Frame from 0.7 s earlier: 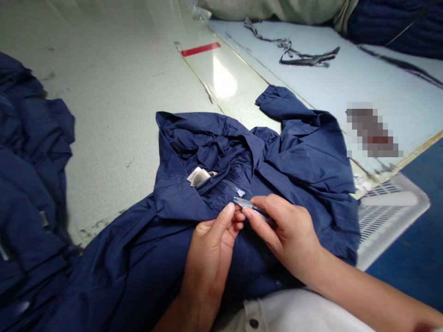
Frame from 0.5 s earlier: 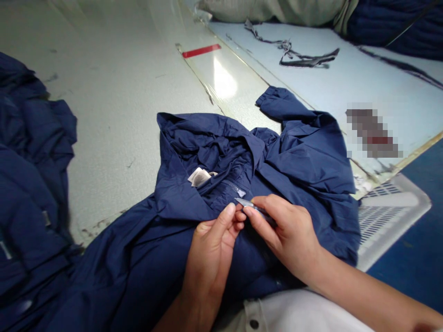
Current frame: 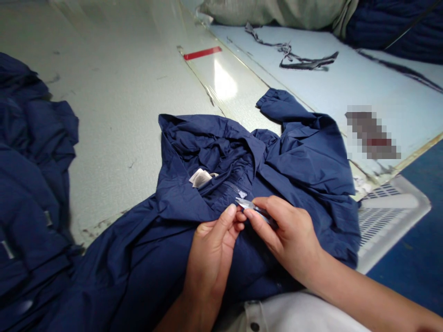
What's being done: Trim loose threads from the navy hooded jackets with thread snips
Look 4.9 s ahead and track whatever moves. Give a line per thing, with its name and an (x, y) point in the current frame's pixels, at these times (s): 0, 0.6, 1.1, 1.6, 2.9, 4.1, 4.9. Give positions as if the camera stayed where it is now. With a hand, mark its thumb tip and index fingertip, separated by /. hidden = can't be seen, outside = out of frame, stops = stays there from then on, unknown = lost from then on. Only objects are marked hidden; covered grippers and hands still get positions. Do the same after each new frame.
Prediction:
metal thread snips: (250, 206) (253, 203) (247, 202) (259, 198) (252, 208) (257, 205) (256, 214)
left hand: (239, 204)/(243, 208) (238, 204)/(243, 208) (241, 209)/(242, 214) (234, 208)/(238, 212) (235, 206)/(242, 211) (236, 207)/(240, 210) (232, 205)/(236, 215)
right hand: (248, 215)/(248, 212) (251, 211)/(250, 208) (244, 205)/(234, 207) (241, 205)/(240, 202) (248, 214)/(253, 218) (239, 208)/(239, 212) (242, 215)/(239, 221)

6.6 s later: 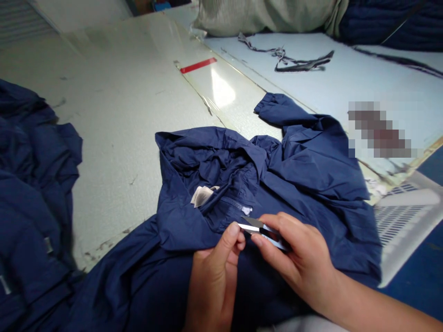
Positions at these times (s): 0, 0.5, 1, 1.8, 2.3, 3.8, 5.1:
navy hooded jacket: (251, 258) (249, 259) (249, 261) (250, 261) (250, 262) (256, 255) (260, 253)
metal thread snips: (263, 231) (262, 230) (261, 232) (260, 230) (260, 231) (272, 205) (281, 194)
left hand: (247, 224)/(248, 231) (241, 222)/(243, 233) (241, 225)/(241, 230) (238, 223)/(243, 228) (240, 224)/(241, 229) (235, 223)/(232, 228) (232, 235)/(224, 244)
right hand: (255, 239)/(256, 233) (256, 240)/(256, 231) (256, 240)/(255, 230) (255, 239)/(254, 230) (254, 237)/(252, 234) (269, 213)/(262, 210) (272, 192)/(257, 193)

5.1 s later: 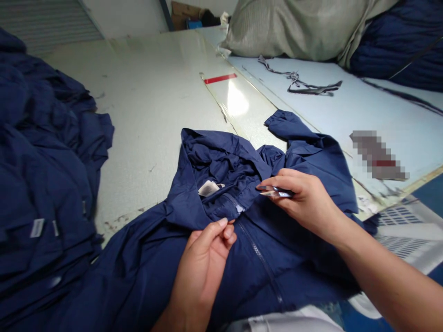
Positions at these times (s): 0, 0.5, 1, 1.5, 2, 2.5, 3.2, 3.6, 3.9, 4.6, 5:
navy hooded jacket: (253, 244) (252, 242) (244, 232) (237, 227) (233, 208) stops
metal thread snips: (277, 194) (271, 193) (251, 135) (257, 174) (255, 173) (251, 163) (249, 147) (245, 162) (238, 165) (236, 173) (235, 177)
left hand: (232, 218)/(225, 226) (216, 239)/(219, 221) unknown
right hand: (270, 191)/(257, 190) (269, 192)/(258, 191) (251, 141)/(237, 130) (267, 174)/(242, 162) (265, 172)/(242, 160) (256, 163)/(238, 153) (249, 154)/(236, 148) (235, 168)/(229, 171) (231, 171)/(228, 171) (232, 177)/(226, 176) (231, 181)/(225, 179)

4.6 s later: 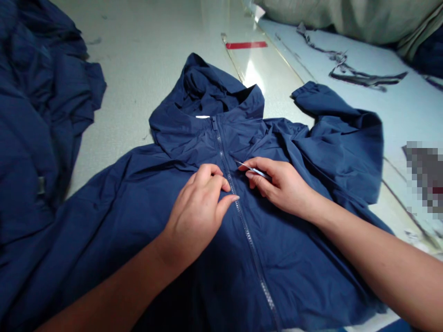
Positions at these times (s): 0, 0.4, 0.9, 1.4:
metal thread snips: (253, 171) (252, 176) (244, 189) (243, 189)
left hand: (234, 197)/(229, 192) (224, 188)/(224, 197) (220, 187)/(223, 197) (219, 185)/(221, 194)
right hand: (248, 176)/(239, 172) (246, 180)/(237, 176) (242, 198)/(231, 181) (241, 197)/(232, 185)

